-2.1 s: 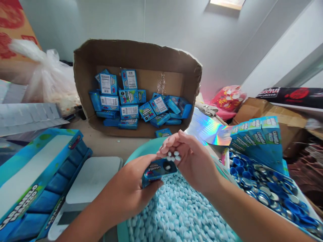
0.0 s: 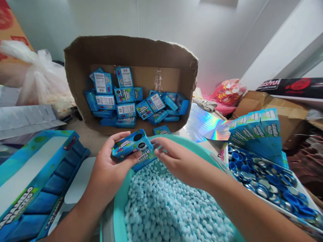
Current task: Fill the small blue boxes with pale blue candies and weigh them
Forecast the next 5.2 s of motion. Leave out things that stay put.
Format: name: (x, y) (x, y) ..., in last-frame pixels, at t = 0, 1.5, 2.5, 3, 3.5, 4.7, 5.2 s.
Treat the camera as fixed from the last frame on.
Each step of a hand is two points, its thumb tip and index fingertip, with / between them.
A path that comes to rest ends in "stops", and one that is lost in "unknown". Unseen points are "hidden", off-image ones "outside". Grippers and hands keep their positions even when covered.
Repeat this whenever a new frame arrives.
small blue candy box: (134, 149) (135, 151) (137, 153) stops
left hand: (144, 149)/(130, 134) (144, 151)/(133, 135) (147, 153)/(135, 137) (146, 154)/(135, 137) (146, 153)/(135, 137) (147, 156)/(138, 138) (147, 158)/(138, 138)
right hand: (155, 151)/(150, 148) outside/(128, 235) (154, 192)/(150, 189) outside (150, 193)/(154, 201) (142, 202)/(134, 212) (156, 186)/(150, 190)

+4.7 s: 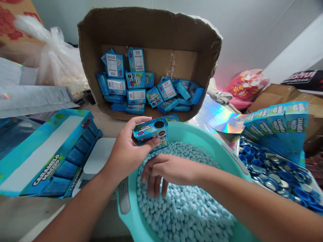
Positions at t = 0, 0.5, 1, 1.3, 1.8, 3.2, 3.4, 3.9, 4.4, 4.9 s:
small blue candy box: (152, 133) (151, 134) (150, 131) (151, 130) (153, 131) (161, 142) (160, 146) (164, 150) (166, 151) (162, 154)
handful of pale blue candies: hidden hidden hidden hidden hidden (177, 171) (187, 154) (190, 125) (189, 126) (186, 134)
left hand: (159, 137)/(151, 119) (159, 138)/(151, 119) (160, 136)/(149, 119) (160, 137)/(151, 119) (161, 137)/(152, 120) (162, 149)/(163, 131) (163, 155)/(169, 137) (165, 160)/(175, 141) (167, 161)/(169, 145) (166, 159)/(172, 153)
right hand: (153, 177)/(145, 184) (164, 166)/(158, 170) unknown

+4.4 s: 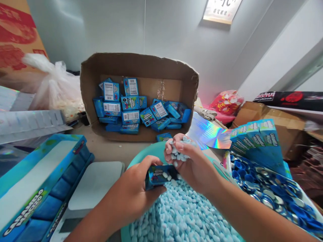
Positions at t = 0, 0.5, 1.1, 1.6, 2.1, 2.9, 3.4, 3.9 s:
small blue candy box: (161, 175) (158, 179) (160, 174) (160, 171) (155, 165) (151, 160) (99, 160) (97, 169)
handful of pale blue candies: (179, 151) (178, 159) (178, 155) (178, 160) hidden hidden hidden hidden
left hand: (163, 187)/(164, 168) (161, 184)/(167, 177) (160, 181)/(161, 176) (160, 179)/(157, 172) (157, 171)/(151, 164) (154, 166)/(146, 158) (107, 158)/(94, 137) (103, 172)/(102, 148)
right hand: (175, 143)/(178, 147) (178, 137)/(178, 148) (182, 133)/(177, 152) (187, 135)/(164, 148) (176, 142)/(166, 137) (181, 130)/(167, 144) unknown

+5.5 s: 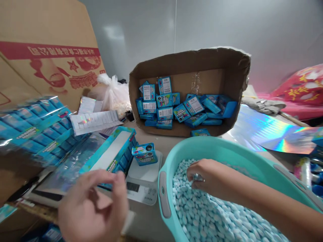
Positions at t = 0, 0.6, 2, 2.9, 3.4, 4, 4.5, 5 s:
single pale blue candy: hidden hidden hidden hidden hidden (189, 173) (188, 174) (163, 161)
right hand: (193, 186)/(192, 185) (182, 157)/(182, 160) (194, 210)/(190, 203) (193, 187)/(193, 193) (183, 178)/(184, 182) (185, 184)/(184, 180) (187, 185)/(182, 180) (188, 176)/(185, 173)

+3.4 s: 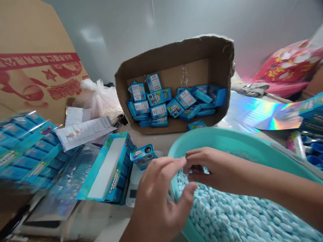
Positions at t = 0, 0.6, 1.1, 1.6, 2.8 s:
single pale blue candy: hidden (194, 171) (194, 172) (165, 162) hidden
left hand: (183, 180)/(182, 162) (189, 177)/(196, 171) (187, 178)/(196, 174) (164, 164)/(166, 162) (126, 150)/(127, 139)
right hand: (189, 176)/(190, 180) (193, 185)/(190, 179) (194, 185)/(188, 178) (193, 173)/(189, 171) (211, 212)/(191, 192)

